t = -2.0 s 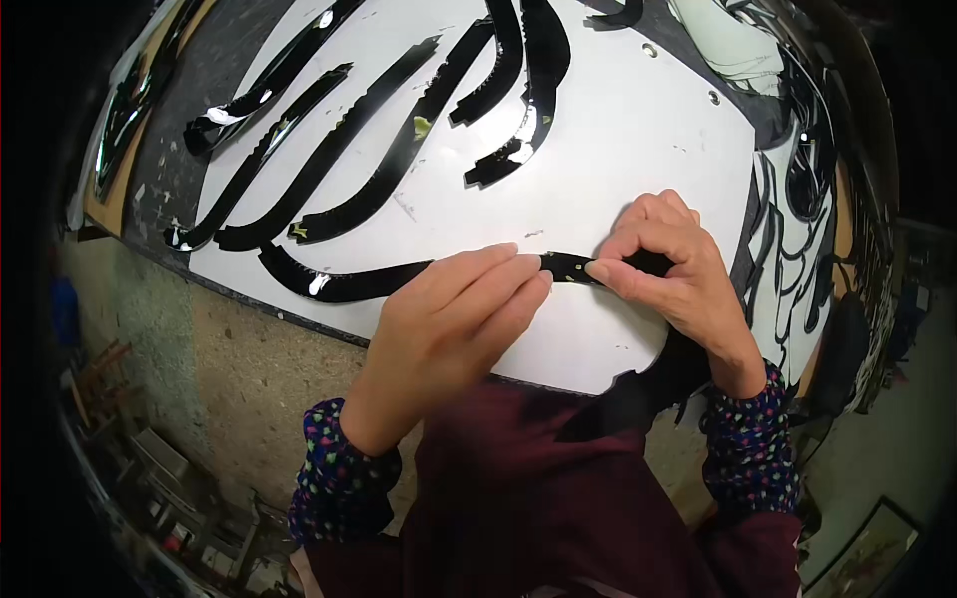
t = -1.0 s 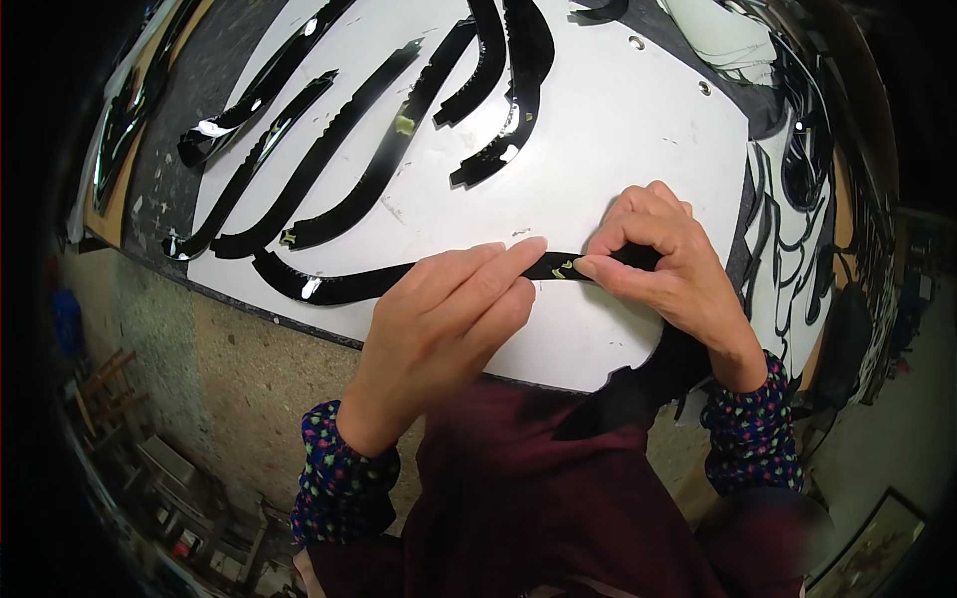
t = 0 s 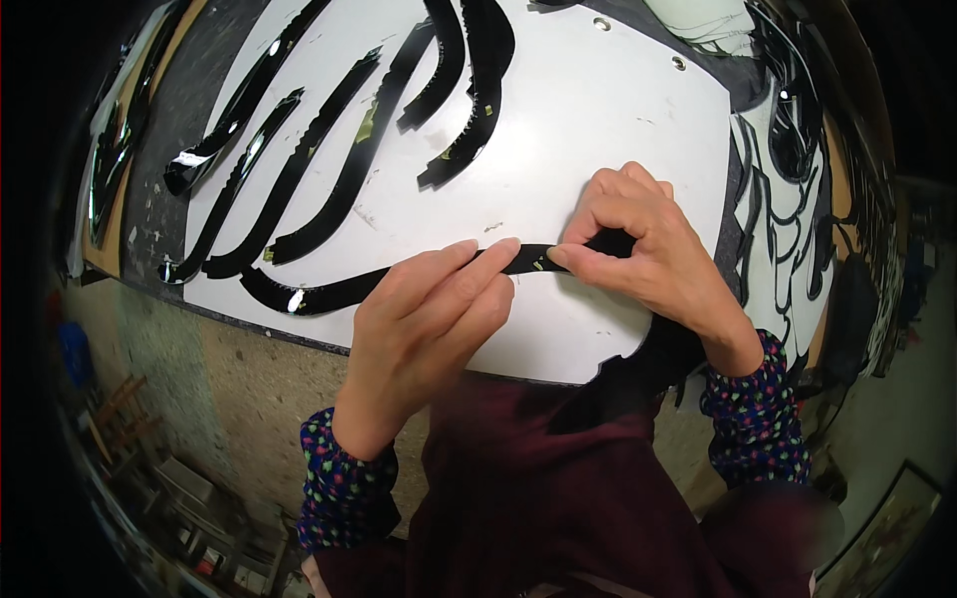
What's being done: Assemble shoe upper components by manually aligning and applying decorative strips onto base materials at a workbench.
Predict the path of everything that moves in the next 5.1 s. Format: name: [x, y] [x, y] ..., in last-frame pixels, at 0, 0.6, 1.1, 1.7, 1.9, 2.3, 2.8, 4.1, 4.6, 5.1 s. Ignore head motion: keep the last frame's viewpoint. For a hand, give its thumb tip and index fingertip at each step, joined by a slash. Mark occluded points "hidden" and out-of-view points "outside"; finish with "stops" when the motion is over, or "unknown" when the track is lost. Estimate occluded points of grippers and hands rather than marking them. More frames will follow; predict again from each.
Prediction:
black shoe upper with white lining: [673, 347] [671, 350] [668, 351] [665, 351] [665, 351] [664, 347] [662, 356] [694, 293] [694, 302] [680, 271]
left hand: [484, 295]/[494, 290] [475, 296]/[495, 290] [470, 293]/[497, 288] [474, 291]/[488, 285] [470, 293]/[491, 289] [467, 288]/[492, 291] [469, 296]/[486, 291] [476, 308]/[490, 291] [466, 298]/[489, 272] [457, 308]/[476, 293]

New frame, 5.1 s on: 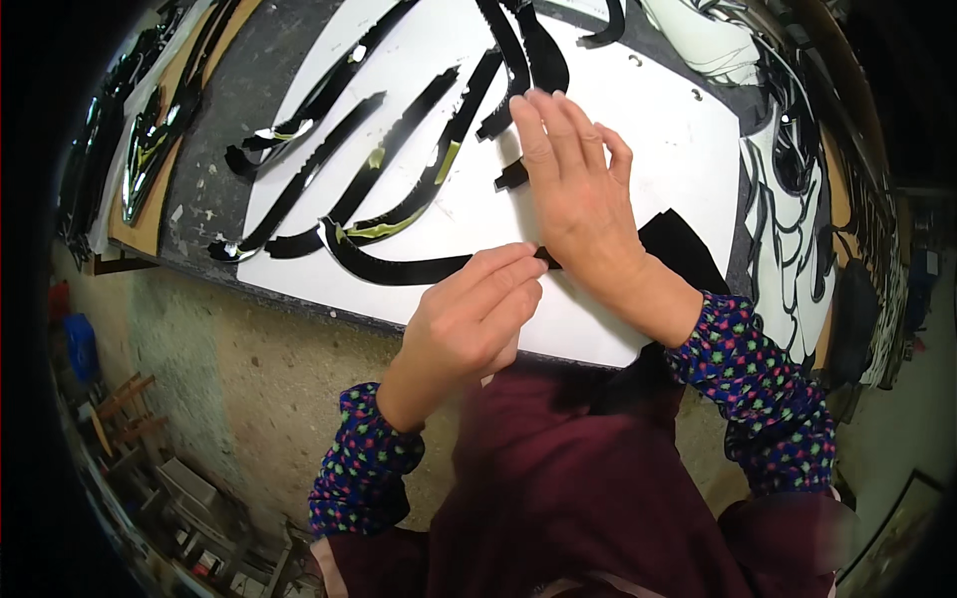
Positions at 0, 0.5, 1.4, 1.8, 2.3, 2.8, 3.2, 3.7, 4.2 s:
black shoe upper with white lining: [697, 272] [697, 272] [674, 362] [490, 577] hidden hidden hidden hidden hidden
curved glossy black strip: [426, 271] [392, 267] [455, 306] [425, 456] hidden hidden hidden hidden hidden
black shoe upper with white lining: hidden hidden hidden hidden hidden [720, 368] [720, 368] [716, 359] [697, 391]
left hand: [511, 300]/[531, 286] [483, 266]/[503, 268] [696, 393]/[643, 314] [504, 566]/[386, 453] unknown
right hand: [541, 171]/[523, 100] [528, 165]/[516, 106] [653, 293]/[653, 277] [476, 596]/[431, 579] [545, 341]/[537, 338] [639, 293]/[626, 293] [765, 250]/[757, 242] [717, 386]/[731, 323] [707, 408]/[774, 329]

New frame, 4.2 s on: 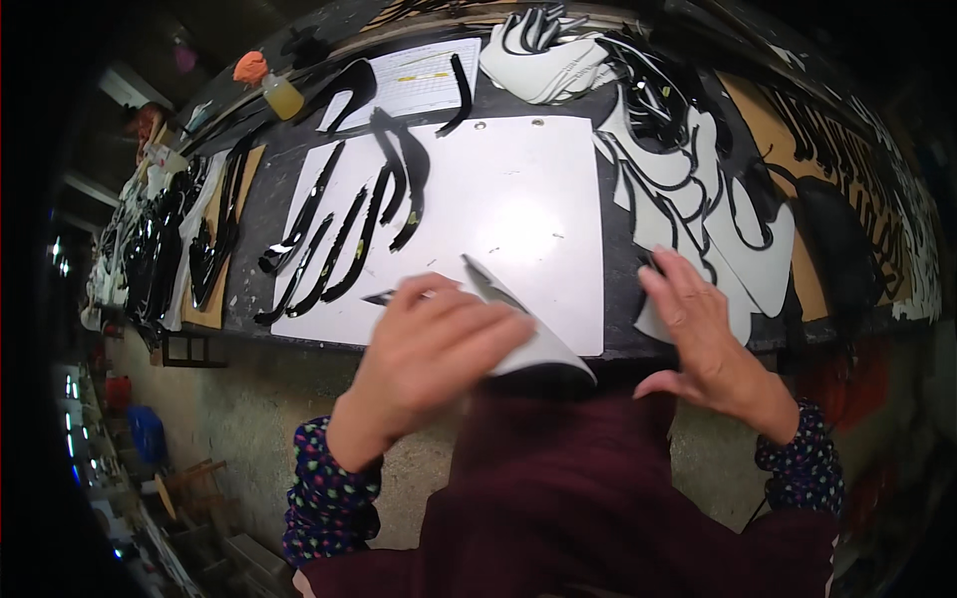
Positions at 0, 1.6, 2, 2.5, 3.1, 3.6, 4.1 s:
black shoe upper with white lining: [535, 344] [662, 274] [697, 316] [645, 322] [641, 337] [631, 343] hidden
curved glossy black strip: [416, 179] [407, 145] [423, 177] [451, 305] [421, 298] stops
left hand: [494, 344]/[516, 317] [419, 178]/[418, 154] [397, 216]/[412, 178] [398, 329]/[401, 309] [478, 317]/[491, 293] stops
right hand: [644, 387]/[643, 274] [625, 229]/[637, 215] [658, 230]/[653, 209] [575, 257]/[575, 237] [571, 275]/[579, 275] [560, 294]/[571, 290] unknown

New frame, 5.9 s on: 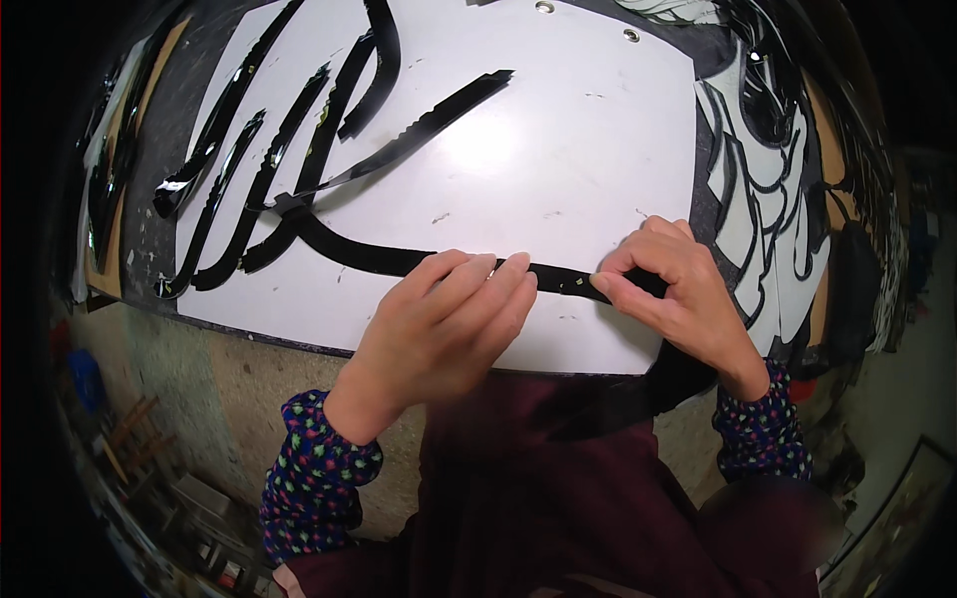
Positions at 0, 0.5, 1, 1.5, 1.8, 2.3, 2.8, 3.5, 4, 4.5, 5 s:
black shoe upper with white lining: [680, 374] [683, 377] [681, 376] [681, 377] [681, 377] [682, 376] [685, 373] [677, 388] [664, 389] [664, 389] [696, 396]
curved glossy black strip: [396, 262] [395, 261] [392, 260] [392, 262] [393, 262] [391, 261] [388, 260] [395, 252] [378, 248] [325, 250] [437, 226]
left hand: [503, 311]/[529, 280] [492, 306]/[524, 281] [495, 307]/[529, 277] [500, 311]/[547, 285] [500, 307]/[558, 291] [496, 306]/[557, 289] [485, 306]/[532, 273] [498, 299]/[551, 271] [465, 288]/[493, 261] [423, 268]/[452, 258] [654, 401]/[666, 366]
right hand: [604, 284]/[613, 281] [600, 283]/[612, 281] [597, 281]/[611, 282] [598, 283]/[613, 281] [597, 281]/[613, 279] [598, 279]/[612, 279] [598, 282]/[612, 282] [618, 265]/[622, 258] [591, 185]/[563, 110] [496, 181]/[466, 131] [658, 238]/[676, 209]

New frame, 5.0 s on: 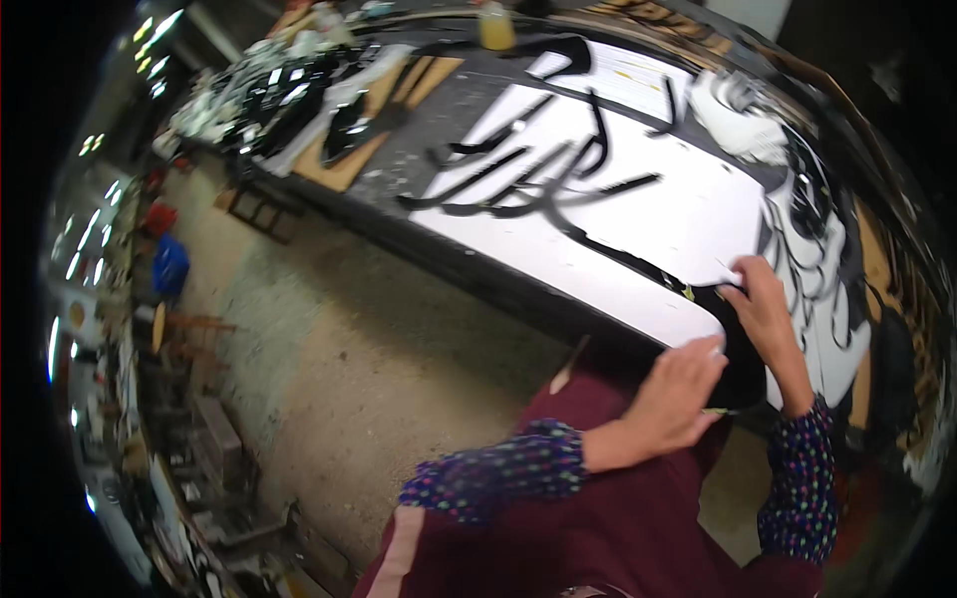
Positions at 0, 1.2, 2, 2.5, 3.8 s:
black shoe upper with white lining: [740, 359] [321, 34] hidden hidden hidden
black shoe upper with white lining: hidden hidden [753, 366] [853, 391] [723, 318]
curved glossy black strip: [591, 196] [591, 196] [591, 196] [539, 214] [560, 242]
left hand: [714, 408]/[723, 356] [330, 46]/[330, 12] [507, 192]/[524, 172] [599, 199]/[615, 183] [614, 285]/[632, 271]
right hand: [724, 288]/[735, 267] [682, 265]/[680, 261] [738, 402]/[766, 344] [895, 340]/[889, 305] [694, 279]/[696, 277]

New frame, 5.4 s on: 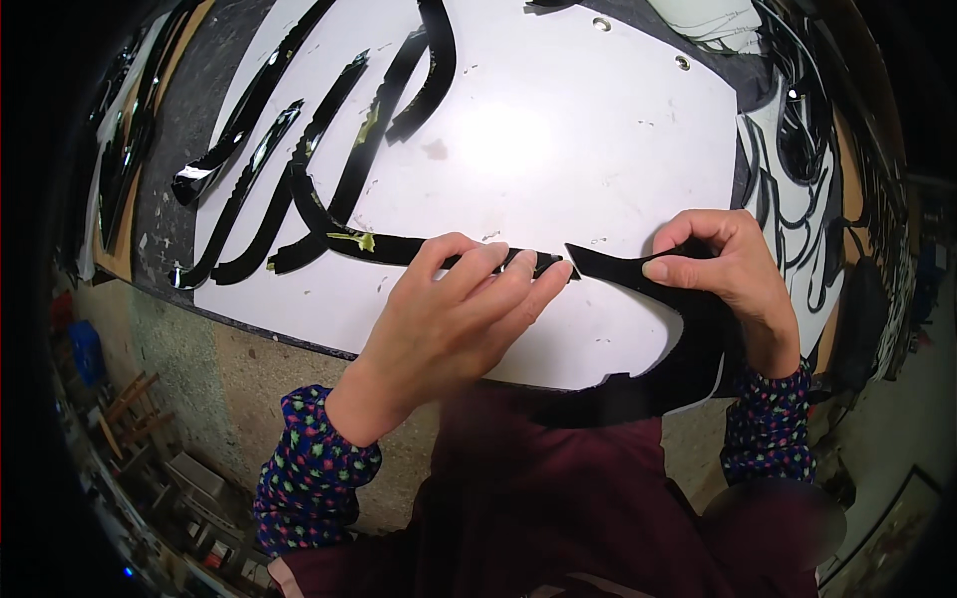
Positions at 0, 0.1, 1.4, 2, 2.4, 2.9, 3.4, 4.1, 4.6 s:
right hand: [648, 269]/[653, 261] [649, 269]/[654, 260] [641, 274]/[644, 262] [636, 276]/[640, 263] [636, 273]/[639, 263] [634, 271]/[640, 261] stops

